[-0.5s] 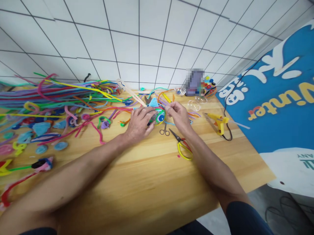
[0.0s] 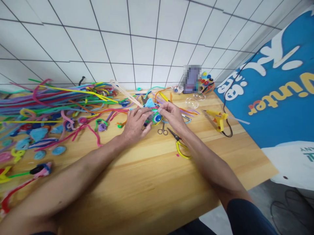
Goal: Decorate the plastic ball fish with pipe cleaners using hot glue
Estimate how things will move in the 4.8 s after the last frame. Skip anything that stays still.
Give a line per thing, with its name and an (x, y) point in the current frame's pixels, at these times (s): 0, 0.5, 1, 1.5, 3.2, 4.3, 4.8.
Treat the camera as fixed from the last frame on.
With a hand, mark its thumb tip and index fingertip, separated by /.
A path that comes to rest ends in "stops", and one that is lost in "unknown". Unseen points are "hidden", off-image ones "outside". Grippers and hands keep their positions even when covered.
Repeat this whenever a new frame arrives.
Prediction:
left hand: (151, 122)/(154, 113) (150, 123)/(155, 113) (151, 123)/(156, 113) (151, 124)/(156, 113) (148, 110)/(145, 112) (147, 109)/(148, 111) (149, 110)/(148, 112)

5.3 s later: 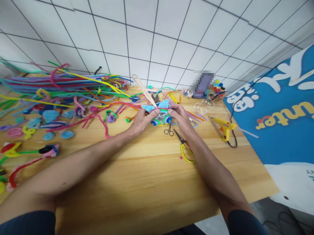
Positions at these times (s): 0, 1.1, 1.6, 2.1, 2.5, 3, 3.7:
left hand: (160, 110)/(157, 111) (158, 106)/(158, 107) (161, 106)/(159, 105) (164, 107)/(159, 104) (163, 106)/(157, 105) stops

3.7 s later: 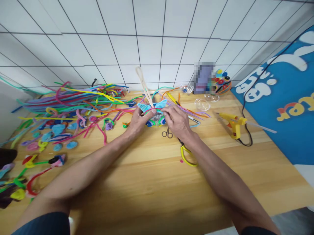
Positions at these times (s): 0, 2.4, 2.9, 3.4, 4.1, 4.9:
plastic ball fish with pipe cleaner decorations: (156, 117) (156, 113) stops
left hand: (156, 109)/(152, 108) (143, 104)/(155, 104) (150, 110)/(155, 104) (149, 109)/(153, 104) (148, 110)/(153, 104) (161, 122)/(153, 103)
right hand: (166, 112)/(159, 112) (159, 119)/(162, 105) (161, 118)/(163, 106) (163, 116)/(166, 104) (163, 115)/(164, 108) (165, 112)/(166, 105)

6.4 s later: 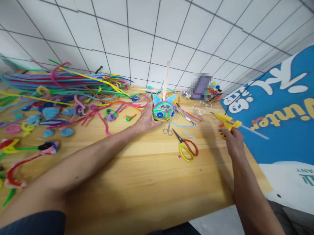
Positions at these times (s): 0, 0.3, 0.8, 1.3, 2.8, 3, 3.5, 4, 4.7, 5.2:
yellow hot glue gun: (227, 121) (204, 109) (187, 112) (181, 114) stops
right hand: (221, 126)/(221, 129) (198, 119)/(199, 120) (185, 121)/(187, 124) (180, 121)/(180, 122) (180, 120)/(181, 122) (180, 120)/(181, 124) (179, 120)/(180, 123) (179, 120)/(181, 122) (180, 119)/(178, 120) (180, 119)/(178, 120)

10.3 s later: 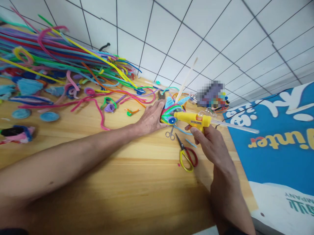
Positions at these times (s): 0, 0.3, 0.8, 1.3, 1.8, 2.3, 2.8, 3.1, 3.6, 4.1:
right hand: (190, 126)/(187, 127) (190, 126)/(187, 128) (190, 126)/(187, 129) (190, 126)/(187, 130) (190, 126)/(188, 130) (189, 126)/(188, 130) (189, 125)/(186, 128) (189, 126)/(188, 129) (191, 126)/(191, 131) (191, 126)/(191, 134)

